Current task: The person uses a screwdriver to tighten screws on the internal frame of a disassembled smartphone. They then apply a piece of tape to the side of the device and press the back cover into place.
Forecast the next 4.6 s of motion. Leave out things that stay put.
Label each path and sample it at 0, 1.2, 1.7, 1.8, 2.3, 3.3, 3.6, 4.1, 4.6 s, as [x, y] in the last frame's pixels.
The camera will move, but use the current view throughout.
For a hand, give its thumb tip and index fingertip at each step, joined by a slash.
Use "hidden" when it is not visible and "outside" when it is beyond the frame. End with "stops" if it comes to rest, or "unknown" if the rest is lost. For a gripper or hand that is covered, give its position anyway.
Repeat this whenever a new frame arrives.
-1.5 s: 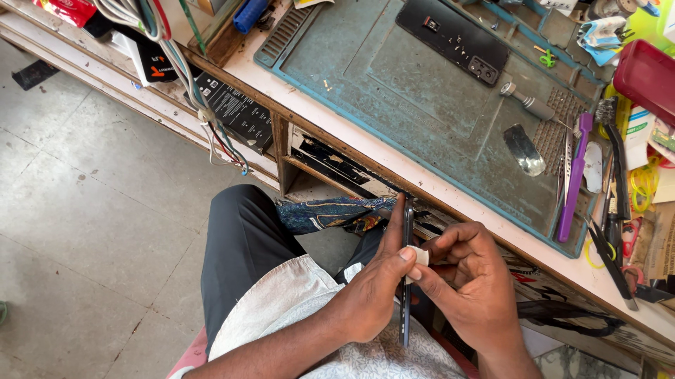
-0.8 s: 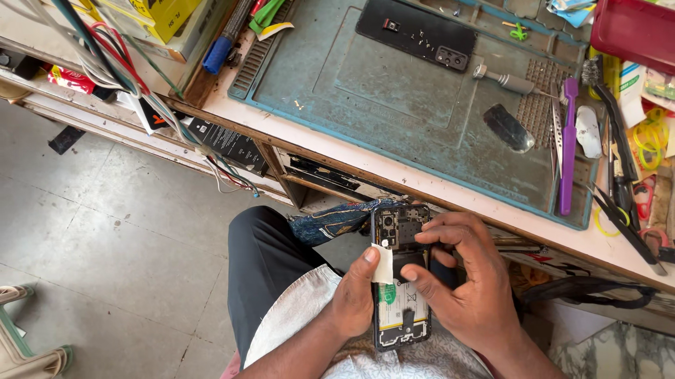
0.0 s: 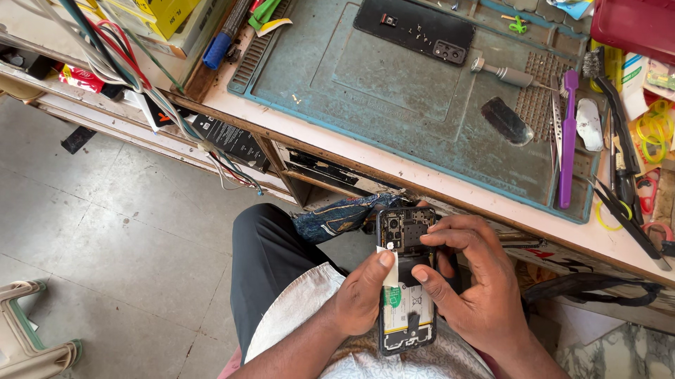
disassembled black smartphone: [406, 280] [412, 280] [394, 271] [395, 269] [407, 279] [444, 317] [454, 326] [466, 337] [466, 343]
small piece of white tape: [389, 268] [412, 288] hidden hidden hidden hidden hidden hidden hidden
left hand: [384, 254]/[418, 258] [429, 297]/[411, 223] [414, 300]/[386, 234] [415, 301]/[385, 234] [424, 311]/[398, 242] [443, 346]/[434, 282] [447, 354]/[445, 289] [450, 368]/[457, 306] [445, 376]/[441, 321]
right hand: [415, 272]/[427, 242] [420, 273]/[422, 233] [411, 291]/[409, 243] [417, 291]/[411, 246] [439, 301]/[422, 260] [483, 352]/[459, 321] [492, 361]/[473, 334] [496, 356]/[482, 336] [492, 345]/[474, 319]

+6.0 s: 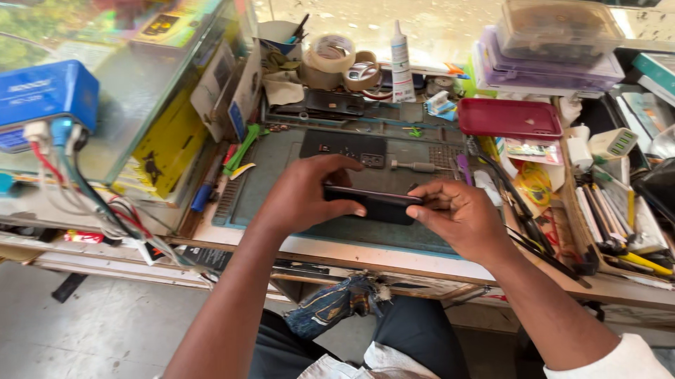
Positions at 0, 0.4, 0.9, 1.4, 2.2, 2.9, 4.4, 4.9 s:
disassembled black smartphone: [373, 204] [367, 207] [359, 205] [363, 206] [359, 206] [347, 205] [355, 192] [357, 210]
left hand: [361, 216]/[361, 170] [355, 213]/[353, 198] [352, 214]/[351, 198] [352, 216]/[351, 199] [351, 215]/[350, 199] [348, 217]/[347, 201] [341, 210]/[346, 195] [360, 242]/[368, 216]
right hand: [414, 213]/[413, 199] [423, 214]/[406, 201] [401, 214]/[393, 199] [413, 215]/[393, 200] [406, 215]/[394, 203] [362, 208]/[354, 199] unknown

